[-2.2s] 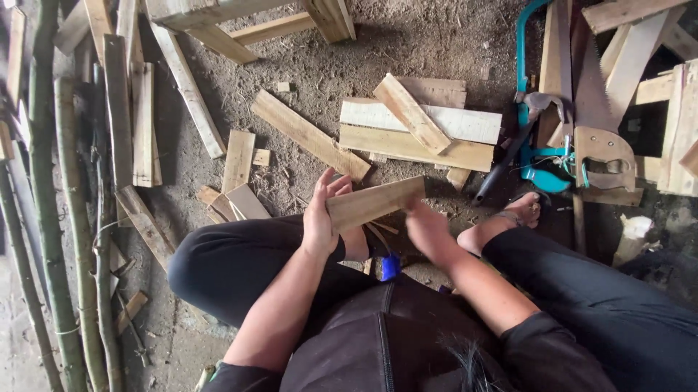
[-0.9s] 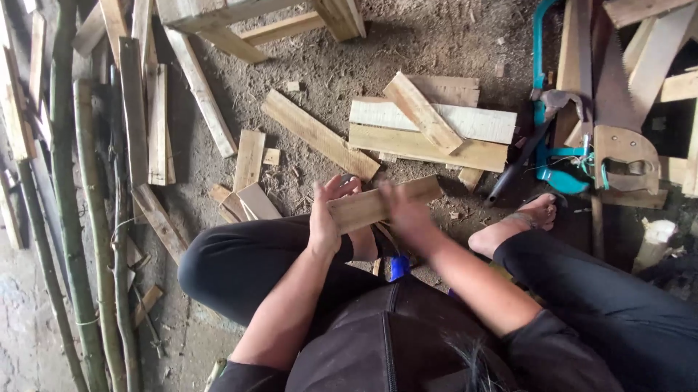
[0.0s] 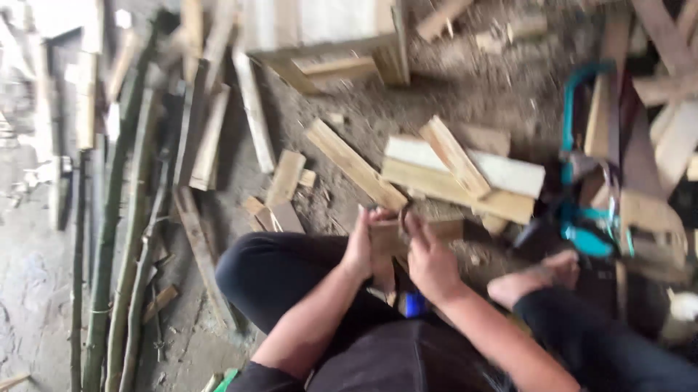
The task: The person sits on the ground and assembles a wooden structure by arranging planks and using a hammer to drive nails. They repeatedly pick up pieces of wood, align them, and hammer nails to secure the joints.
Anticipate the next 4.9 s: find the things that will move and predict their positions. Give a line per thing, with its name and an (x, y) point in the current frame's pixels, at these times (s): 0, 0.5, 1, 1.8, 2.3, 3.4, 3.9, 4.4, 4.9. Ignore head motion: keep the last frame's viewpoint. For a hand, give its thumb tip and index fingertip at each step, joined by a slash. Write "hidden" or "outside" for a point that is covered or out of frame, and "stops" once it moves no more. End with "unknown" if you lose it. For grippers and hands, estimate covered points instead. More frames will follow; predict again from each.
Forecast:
light brown wooden plank: (412, 235) (414, 248) (407, 227) (406, 235) (404, 235) (397, 238) (401, 231) (403, 226) (398, 232)
reddish-brown sandpaper piece: (405, 223) (460, 238) (368, 241) (395, 242) (420, 234) (447, 214) (405, 208) (360, 248) (436, 204)
left hand: (361, 207)/(383, 210) (392, 252)/(393, 235) (357, 218)/(370, 211) (350, 235)/(363, 230) (352, 238)/(364, 230) (351, 236)/(363, 230) (347, 230)/(360, 226) (345, 226)/(362, 223) (379, 249)/(380, 225)
right hand: (411, 250)/(402, 225) (462, 253)/(463, 255) (396, 256)/(393, 231) (401, 259)/(387, 239) (426, 243)/(426, 224) (444, 231)/(448, 216) (413, 213)/(403, 218) (375, 257)/(361, 241) (440, 218)/(428, 201)

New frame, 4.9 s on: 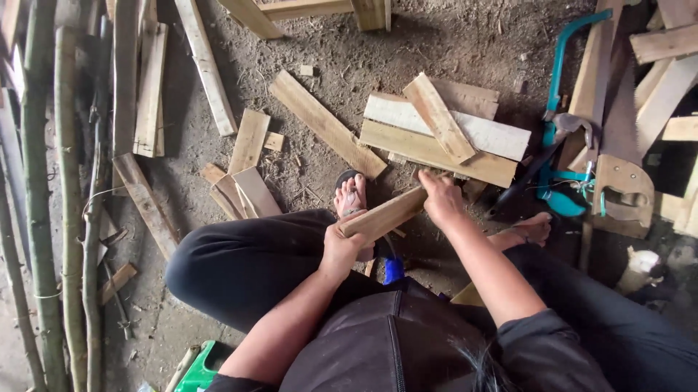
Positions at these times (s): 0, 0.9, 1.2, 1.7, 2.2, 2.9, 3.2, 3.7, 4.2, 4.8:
light brown wooden plank: (386, 216) (433, 186) (467, 144) (480, 129) (481, 121) (466, 107) (468, 100) (490, 84) (492, 67) (480, 71)
reddish-brown sandpaper piece: (428, 175) (529, 193) (571, 177) (489, 113) (517, 112) (490, 112) (431, 107) (519, 94) (481, 71) (508, 76)
left hand: (366, 237)/(366, 209) (399, 217)/(396, 198) (432, 158)/(436, 142) (424, 153)/(434, 142) (430, 136)/(436, 115) (393, 61)/(400, 78) (380, 49)/(388, 67) (414, 23)/(415, 46) (413, 8)/(415, 36) (395, 21)/(396, 28)
right hand: (432, 191)/(418, 171) (532, 204)/(525, 199) (559, 203)/(561, 177) (497, 122)/(474, 110) (509, 127)/(504, 110) (472, 130)/(491, 100) (429, 142)/(445, 97) (503, 105)/(526, 79) (467, 109)/(494, 68) (505, 101)/(503, 99)

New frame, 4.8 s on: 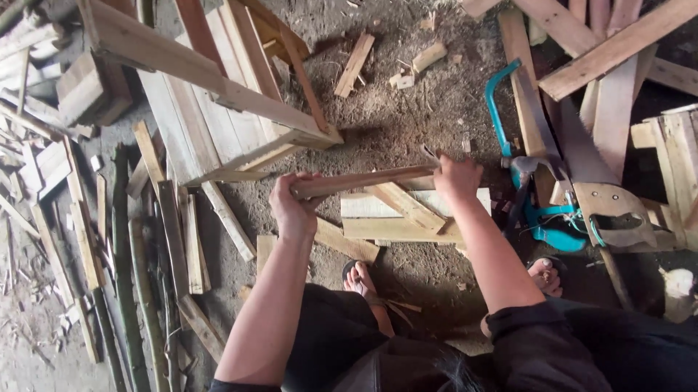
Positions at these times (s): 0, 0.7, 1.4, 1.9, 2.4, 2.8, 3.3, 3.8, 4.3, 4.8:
reddish-brown sandpaper piece: (431, 156) (424, 175) (399, 180) (438, 176) (371, 192) (429, 181) (416, 173) (444, 157) (332, 201) (407, 160)
left hand: (290, 177)/(293, 179) (296, 175)/(299, 179) (299, 173)/(301, 178) (304, 176)/(304, 177) (301, 176)/(304, 176) (300, 174)/(304, 176) (309, 184)/(310, 159) (320, 175)/(324, 154) (290, 161)/(310, 147) (335, 198)/(323, 152)
right hand: (436, 174)/(437, 172) (420, 191)/(414, 173) (391, 190)/(388, 173) (435, 190)/(428, 174) (373, 207)/(352, 190) (420, 176)/(413, 179) (421, 186)/(420, 183) (447, 173)/(447, 168) (359, 207)/(349, 193) (405, 173)/(390, 153)

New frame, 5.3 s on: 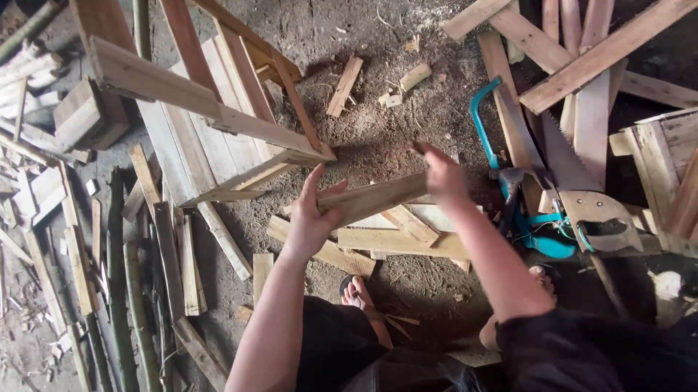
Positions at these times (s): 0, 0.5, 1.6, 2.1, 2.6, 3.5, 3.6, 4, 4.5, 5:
light brown wooden plank: (369, 198) (371, 202) (373, 194) (369, 197) (366, 195) (345, 217) (337, 223) (326, 223) (353, 200) (363, 197)
reddish-brown sandpaper piece: (421, 149) (451, 161) (335, 206) (434, 183) (385, 202) (376, 206) (368, 208) (353, 215) (365, 202) (354, 200)
left hand: (341, 212)/(320, 165) (321, 203)/(326, 188) (306, 166)/(329, 172) (297, 178)/(316, 187) (303, 176)/(312, 187) (332, 192)/(334, 195) (339, 199)/(339, 200) (332, 198)/(331, 198) (297, 179)/(325, 169) (291, 179)/(317, 169)
right hand: (425, 176)/(415, 150) (449, 181)/(447, 175) (360, 220)/(346, 200) (428, 190)/(435, 167) (398, 213)/(391, 196) (381, 220)/(383, 183) (368, 214)/(371, 193) (359, 213)/(357, 179) (371, 207)/(360, 191) (369, 197)/(359, 200)

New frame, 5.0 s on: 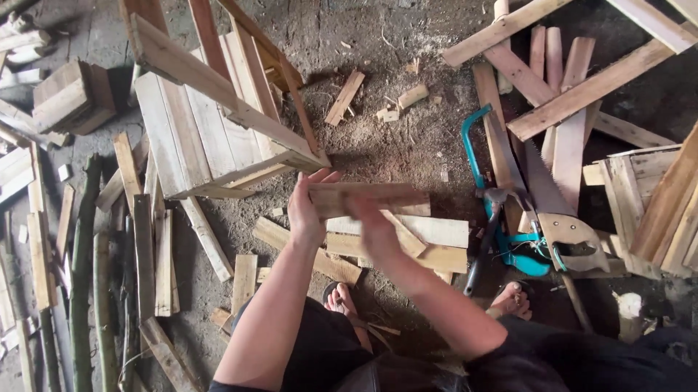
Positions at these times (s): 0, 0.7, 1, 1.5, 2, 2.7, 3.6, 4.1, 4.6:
light brown wooden plank: (368, 199) (386, 159) (392, 216) (395, 201) (393, 202) (395, 166) (399, 188) (393, 189) (392, 190)
reddish-brown sandpaper piece: (353, 204) (508, 208) (508, 218) (501, 256) (486, 243) (472, 215) (483, 223) stops
left hand: (300, 175)/(325, 168) (326, 214)/(326, 187) (334, 257)/(343, 239) (306, 217)/(299, 188) (317, 208)/(313, 197) (332, 206)/(335, 208) (330, 204)/(332, 207) (331, 206)/(330, 195) (333, 206)/(332, 198)
right hand: (369, 202)/(359, 204) (515, 163)/(471, 167) (503, 174)/(473, 195) (492, 219)/(488, 219) (477, 202)/(481, 203) (470, 182)/(473, 186) (471, 193)/(475, 195) (467, 205)/(465, 202) (462, 203)/(464, 205)

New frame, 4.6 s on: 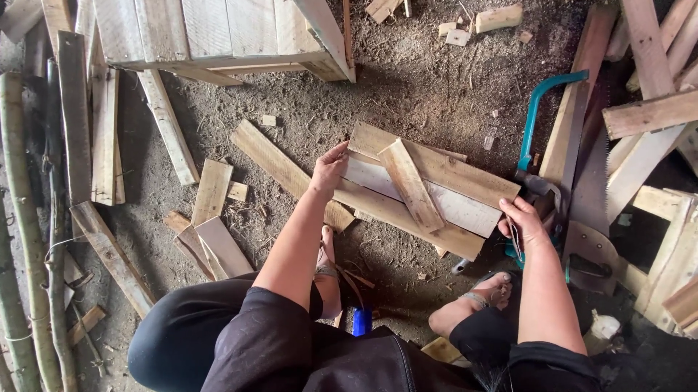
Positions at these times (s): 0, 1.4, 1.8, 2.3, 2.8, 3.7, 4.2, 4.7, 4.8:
reddish-brown sandpaper piece: (516, 236) (503, 244) (505, 245) (503, 243) (503, 241) (439, 229) (414, 248) hidden hidden
left hand: (347, 157)/(347, 144) (352, 146)/(352, 144) (348, 143)/(340, 133) (416, 197)/(418, 181) (414, 199)/(417, 183) (417, 187)/(420, 179) (416, 183)/(419, 180) (416, 186)/(421, 182) (417, 191)/(423, 185)
right hand: (502, 202)/(503, 203) (507, 208)/(507, 223) (508, 207)/(507, 220) (506, 205)/(506, 216) (506, 203)/(504, 211) (436, 203)/(431, 201) (413, 247)/(413, 243) (399, 285)/(402, 275) (402, 285)/(402, 276)

